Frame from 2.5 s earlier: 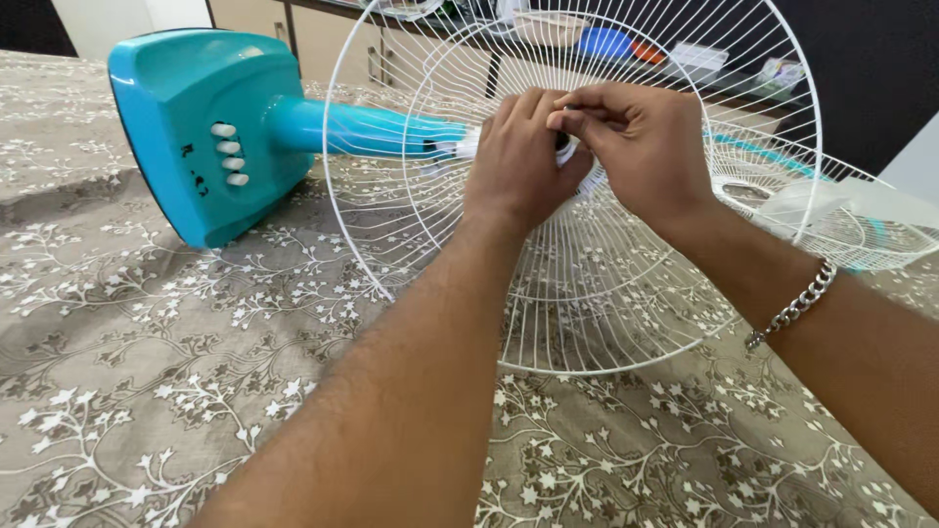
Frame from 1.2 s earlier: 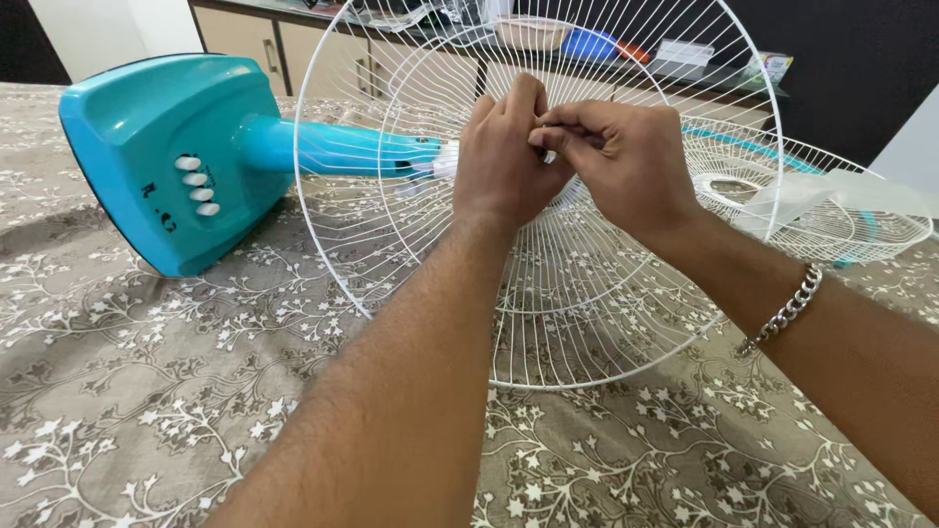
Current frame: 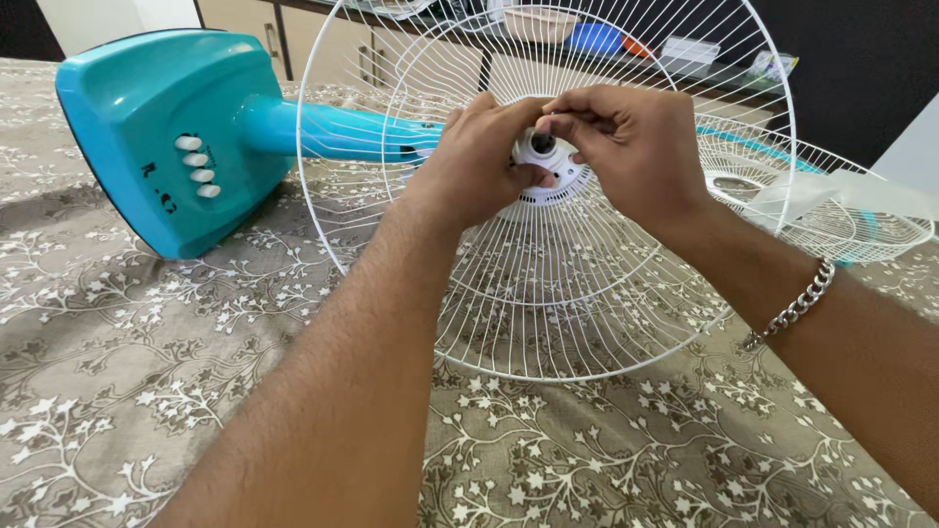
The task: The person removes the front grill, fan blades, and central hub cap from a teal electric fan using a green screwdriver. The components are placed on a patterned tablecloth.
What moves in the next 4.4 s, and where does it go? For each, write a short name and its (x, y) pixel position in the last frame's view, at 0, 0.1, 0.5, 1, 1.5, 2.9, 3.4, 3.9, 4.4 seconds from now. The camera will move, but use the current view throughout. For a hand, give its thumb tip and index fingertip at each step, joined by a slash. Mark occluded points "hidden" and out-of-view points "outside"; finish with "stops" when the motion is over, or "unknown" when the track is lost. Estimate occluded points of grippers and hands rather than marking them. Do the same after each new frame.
left hand: (554, 185)/(552, 116) (556, 188)/(552, 121) (576, 170)/(550, 110) (557, 171)/(543, 109) (570, 148)/(540, 86) (564, 177)/(550, 90) (571, 166)/(549, 98) (557, 132)/(528, 89) (569, 168)/(547, 106)

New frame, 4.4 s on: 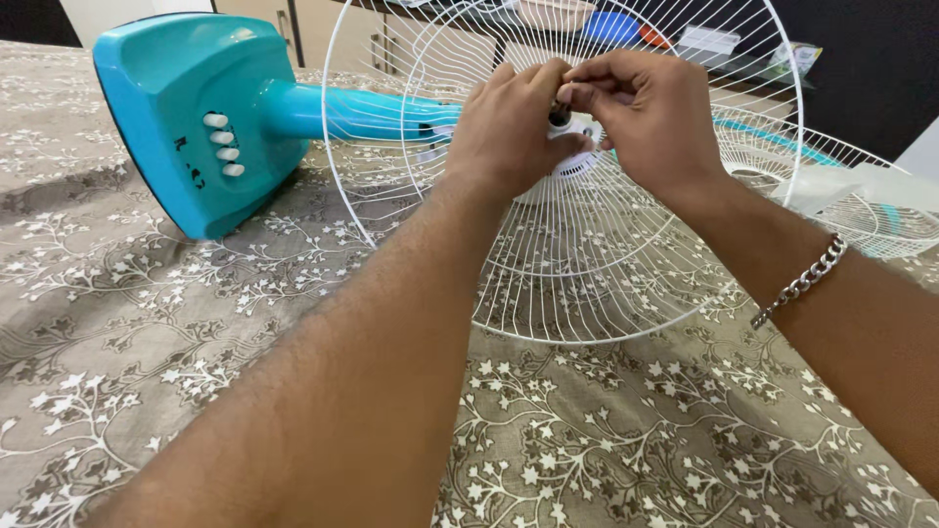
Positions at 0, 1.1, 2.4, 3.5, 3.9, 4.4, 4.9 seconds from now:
left hand: (589, 151)/(569, 87) (581, 153)/(570, 98) (595, 157)/(561, 82) (588, 134)/(574, 101) (572, 171)/(580, 110) (570, 155)/(573, 105) (585, 125)/(573, 93)
right hand: (577, 92)/(572, 79) (575, 112)/(577, 83) stops

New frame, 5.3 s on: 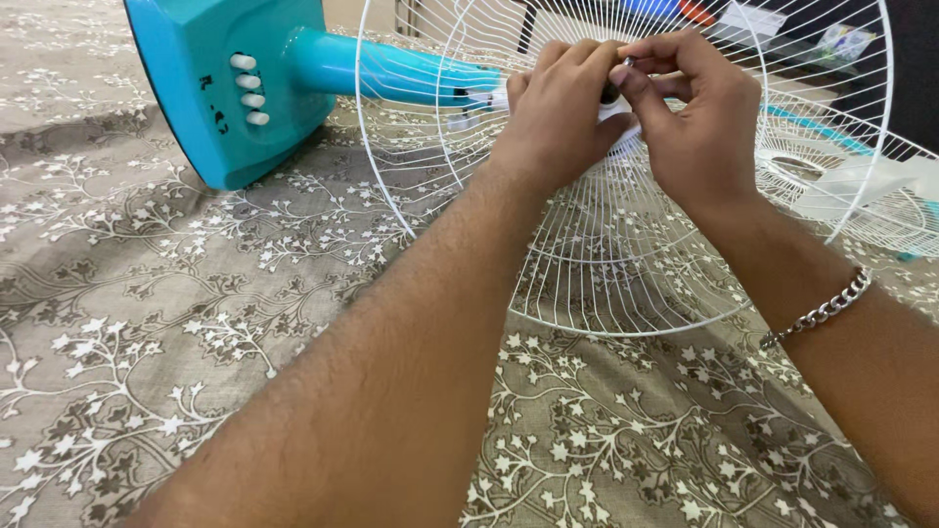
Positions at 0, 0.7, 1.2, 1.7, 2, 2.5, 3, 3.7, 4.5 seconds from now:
left hand: (627, 127)/(624, 62) (624, 141)/(625, 70) (623, 92)/(595, 42) (602, 135)/(615, 79) (627, 144)/(620, 79) (631, 122)/(630, 37) (629, 133)/(623, 49) (625, 117)/(585, 41) (610, 143)/(629, 45)

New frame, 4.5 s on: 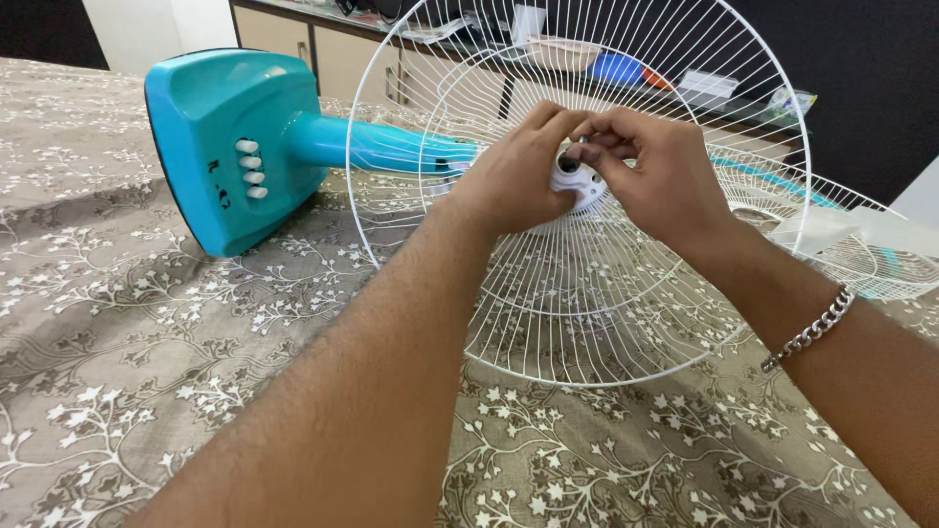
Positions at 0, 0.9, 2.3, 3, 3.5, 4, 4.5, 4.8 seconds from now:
left hand: (577, 205)/(587, 123) (586, 186)/(574, 130) (591, 180)/(569, 91) (587, 175)/(558, 98) (593, 177)/(568, 77) (587, 181)/(566, 91) (587, 185)/(584, 70) (578, 184)/(585, 70)
right hand: (583, 153)/(580, 137) (584, 140)/(578, 126) (589, 126)/(586, 119) stops

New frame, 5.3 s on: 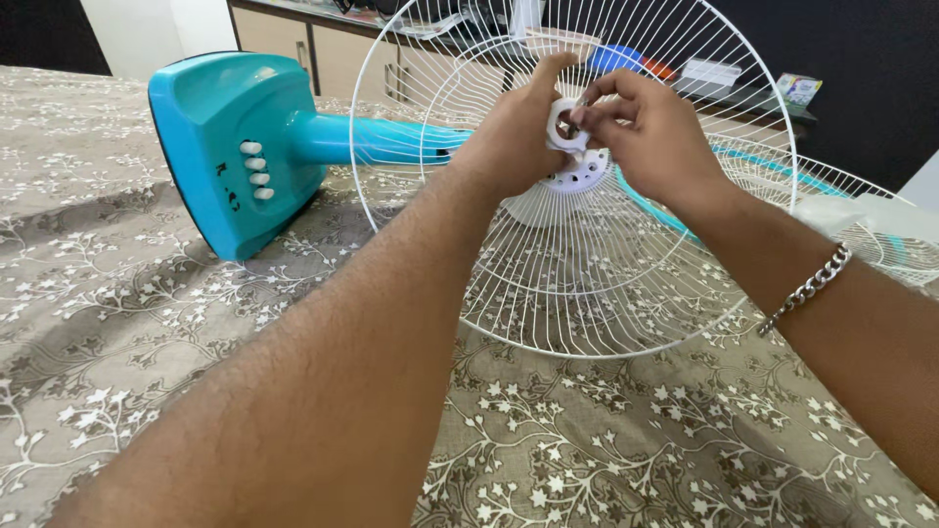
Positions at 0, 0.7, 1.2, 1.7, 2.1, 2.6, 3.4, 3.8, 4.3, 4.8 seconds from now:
white plastic ring nut: (568, 126) (579, 102) (654, 48) (809, 218) (701, 316) stops
white wire rear fan grill: (572, 155) (572, 155) (572, 155) (572, 155) (572, 155) (578, 152) (596, 126) (608, 110) (764, 64) (809, 190)
left hand: (575, 167)/(579, 56) (586, 131)/(571, 98) (584, 129)/(576, 102) (590, 129)/(573, 111) (590, 124)/(582, 107) (579, 141)/(598, 68) (590, 131)/(639, 16) (621, 101)/(628, 12) (504, 27)/outside (491, 278)/(558, 173)
right hand: (582, 110)/(583, 101) (632, 76)/(634, 78) (679, 64)/(671, 67) (804, 231)/(819, 218) (800, 203)/(718, 221) (831, 198)/(765, 179) (906, 155)/(820, 156) (913, 139)/(825, 141) outside/(885, 163) (906, 185)/(862, 225)

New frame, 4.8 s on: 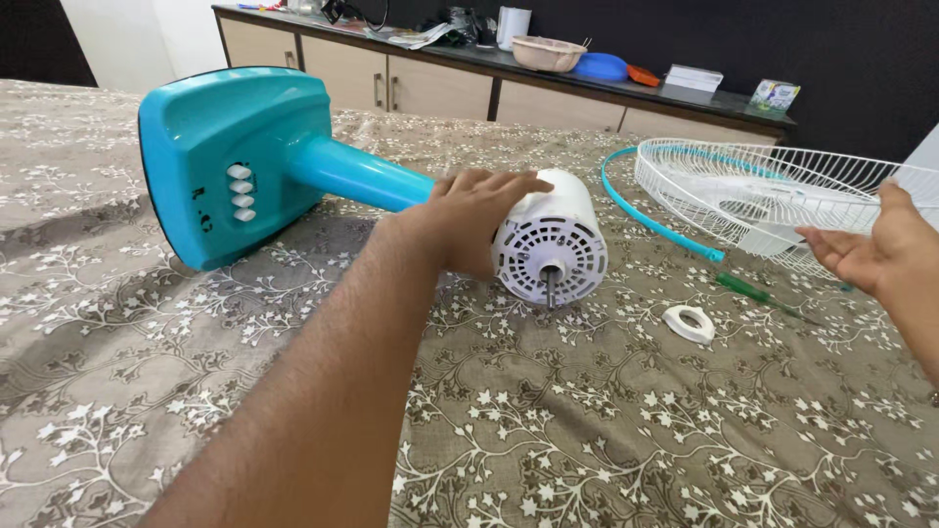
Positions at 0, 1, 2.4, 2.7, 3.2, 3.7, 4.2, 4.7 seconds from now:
white wire rear fan grill: (792, 198) (772, 203) stops
teal fan body with white motor: (349, 173) (344, 174) (336, 177) (335, 174) (329, 181) (322, 192) stops
green screwdriver: (757, 295) (734, 285) (617, 256) (623, 245) (646, 201) (617, 201) (591, 201) (566, 203)
left hand: (481, 289)/(546, 184) (499, 293)/(535, 203) (564, 261)/(539, 158) (562, 258)/(514, 166) stops
right hand: (886, 192)/(846, 231) (739, 300)/(742, 285) (635, 229)/(619, 223) (645, 226)/(636, 224) (684, 187)/(688, 182) (663, 181)/(678, 177) (633, 168)/(665, 136) (622, 163)/(635, 139)

